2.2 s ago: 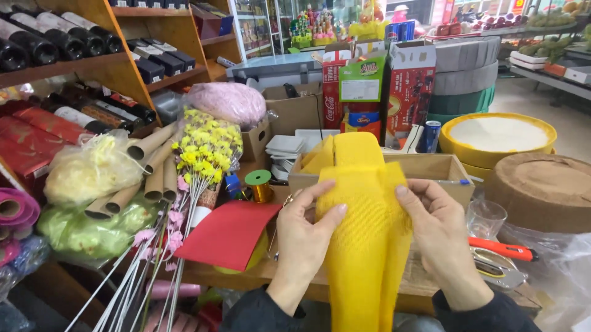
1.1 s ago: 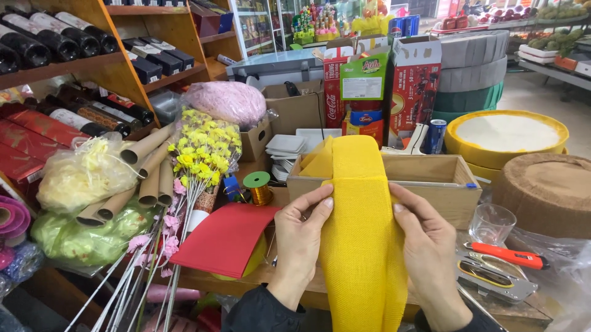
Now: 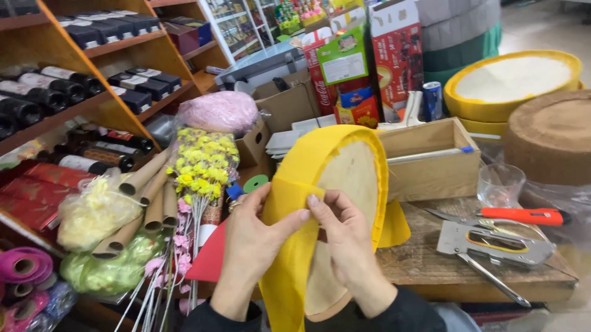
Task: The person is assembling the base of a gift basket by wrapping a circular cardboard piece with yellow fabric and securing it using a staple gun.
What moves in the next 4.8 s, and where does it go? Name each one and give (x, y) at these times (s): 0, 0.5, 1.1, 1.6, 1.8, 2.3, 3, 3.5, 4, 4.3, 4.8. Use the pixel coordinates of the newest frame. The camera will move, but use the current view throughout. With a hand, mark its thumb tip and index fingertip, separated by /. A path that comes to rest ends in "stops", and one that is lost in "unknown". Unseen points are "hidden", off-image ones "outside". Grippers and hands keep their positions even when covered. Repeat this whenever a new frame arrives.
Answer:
round cardboard basket base with yellow trim: (332, 219) (322, 218) (322, 221) (323, 221) (322, 221) (313, 226) (312, 225) (315, 221) (315, 220) (322, 222) (364, 252)
long yellow fabric strip: (288, 258) (280, 263) (285, 265) (276, 265) (270, 267) (260, 272) (255, 277) (257, 282) (280, 278) (287, 284) (244, 323)
metal staple gun: (494, 247) (494, 247) (494, 247) (494, 247) (494, 247) (458, 251) (318, 242) (321, 239) (377, 233) (444, 250) (525, 245)
left hand: (308, 212)/(278, 184) (300, 215)/(278, 184) (303, 210)/(273, 182) (293, 214)/(276, 184) (288, 218)/(275, 186) (280, 225)/(267, 187) (278, 231)/(261, 192) (287, 240)/(263, 191) (299, 223)/(265, 186) (308, 216)/(275, 188) (340, 320)/(316, 245)
right hand: (312, 199)/(318, 204) (310, 204)/(312, 205) (313, 203)/(311, 203) (391, 238)/(394, 232) (474, 291)/(488, 243) (475, 276)/(451, 241) (343, 262)/(338, 235) (331, 253)/(340, 237) (382, 254)/(373, 218) (448, 272)/(459, 248) (520, 249)/(526, 230)

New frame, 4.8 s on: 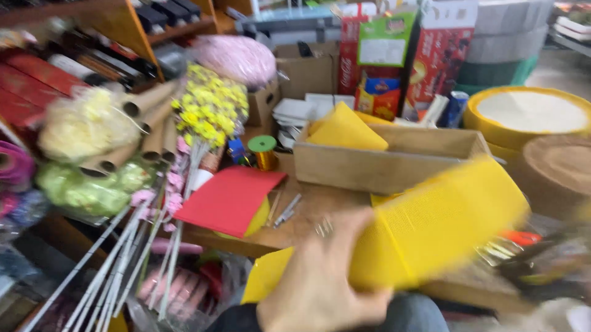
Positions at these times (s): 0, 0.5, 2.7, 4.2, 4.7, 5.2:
round cardboard basket base with yellow trim: (425, 231) (403, 310) (382, 267) (366, 262) (368, 260) (376, 197)
long yellow fabric strip: (277, 272) outside (297, 324) outside outside (331, 267)
metal staple gun: (545, 263) outside hidden outside outside (509, 280)
left hand: (381, 291)/(370, 213) outside outside outside outside (392, 218)/(361, 190)
right hand: (530, 266)/(538, 250) outside unknown

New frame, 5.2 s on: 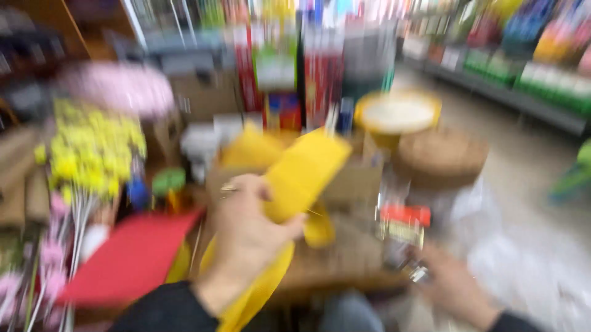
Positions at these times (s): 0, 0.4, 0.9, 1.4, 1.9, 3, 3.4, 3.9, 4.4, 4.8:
round cardboard basket base with yellow trim: (282, 203) (270, 219) (287, 229) (306, 215) (305, 212) (311, 195) (294, 199) (299, 203) (291, 207) (279, 203)
long yellow fabric strip: (254, 281) (216, 246) (278, 272) (305, 245) (307, 236) (316, 238) (297, 241) (302, 237) (288, 235) (262, 230)
metal staple gun: (402, 244) (353, 229) (373, 231) stops
left hand: (299, 218)/(268, 199) (253, 132)/(240, 143) (294, 117)/(259, 120) (314, 116)/(272, 114) (261, 142)/(275, 153) (308, 292)/(289, 279) (298, 282)/(284, 265) (306, 276)/(287, 258) (282, 286)/(218, 251) (277, 309)/(264, 293)
right hand: (407, 282)/(410, 247) (351, 243)/(356, 233) (284, 299)/(297, 294) (315, 293)/(318, 274) (317, 280)/(316, 268) (334, 285)/(343, 263) (321, 263)/(324, 253) (334, 291)/(329, 270) (321, 302)/(316, 290) (295, 296)/(292, 287)

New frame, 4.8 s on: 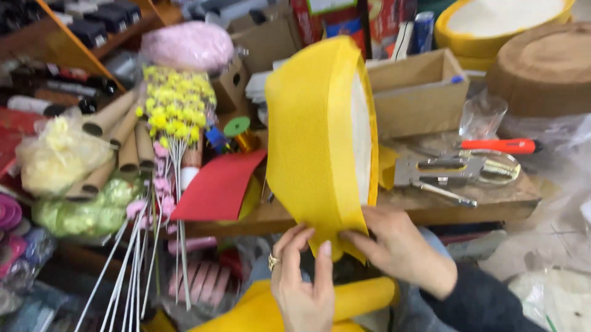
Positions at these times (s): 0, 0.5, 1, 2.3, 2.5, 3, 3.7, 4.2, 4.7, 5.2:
round cardboard basket base with yellow trim: (328, 143) (344, 141) (346, 137) (326, 151) (329, 147) (319, 156) (317, 151) (318, 149) (342, 140) (327, 158)
long yellow fabric strip: (312, 171) (319, 157) (305, 136) (282, 140) (285, 142) (278, 144) (278, 141) (278, 140) (297, 132) (284, 155)
metal staple gun: (438, 172) (438, 172) (438, 172) (438, 172) (438, 172) (432, 180) (320, 178) (319, 174) (328, 176) (378, 163)
left hand: (323, 244)/(312, 230) (284, 142)/(268, 112) (315, 145)/(279, 108) (291, 181)/(254, 152) (295, 174)/(260, 146) (287, 171)/(255, 124) (297, 162)/(255, 138) (294, 177)/(262, 147) (301, 183)/(276, 143) (296, 180)/(259, 122)
right hand: (346, 233)/(344, 225) (314, 227)/(319, 222) (310, 232)/(315, 229) (358, 229)/(351, 225) (424, 195)/(444, 170) (445, 207)/(445, 180) (367, 194)/(358, 161) (360, 188)/(351, 160) (352, 174)/(356, 169) (393, 194)/(401, 166)

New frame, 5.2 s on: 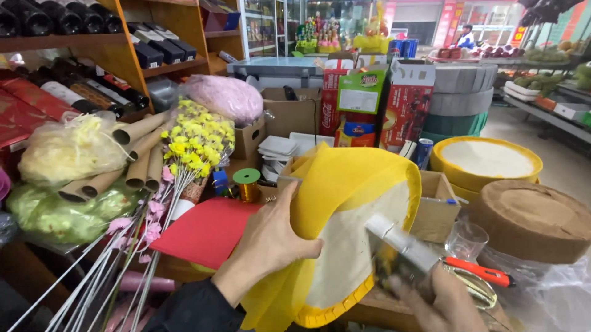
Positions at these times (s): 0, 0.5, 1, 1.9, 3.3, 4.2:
round cardboard basket base with yellow trim: (351, 235) (349, 238) (349, 238) (353, 246) (360, 246) (365, 245)
long yellow fabric strip: (314, 221) (312, 220) (311, 224) (310, 233) (293, 251) (291, 253)
metal staple gun: (399, 254) (374, 234) (373, 235) (410, 234) (409, 238) (387, 227)
left hand: (321, 246)/(298, 186) (320, 253)/(302, 198) (321, 260)/(302, 197) (323, 266)/(299, 205) (382, 189)/(353, 167) (366, 207)/(340, 164)
right hand: (392, 286)/(402, 262) (370, 255)/(375, 229) (364, 253)/(369, 233) (401, 249)/(421, 267) (394, 256)/(405, 257) (355, 237)/(361, 218)

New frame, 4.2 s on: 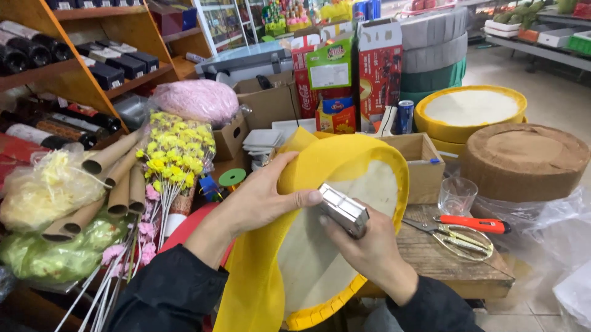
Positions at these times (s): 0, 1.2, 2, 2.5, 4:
round cardboard basket base with yellow trim: (332, 231) (331, 235) (331, 238) (326, 236) (328, 210)
long yellow fabric strip: (259, 254) (252, 257) (256, 255) (255, 251) (311, 279)
metal staple gun: (344, 210) (353, 211) (372, 215) (377, 218) (402, 272)
left hand: (320, 195)/(300, 152) (306, 213)/(303, 153) (302, 220)/(304, 157) (296, 218)/(293, 159) (315, 186)/(310, 173)
right hand: (327, 223)/(331, 202) (334, 220)/(342, 222) (362, 209)/(355, 212) (364, 210)/(358, 207) (402, 267)/(395, 277)

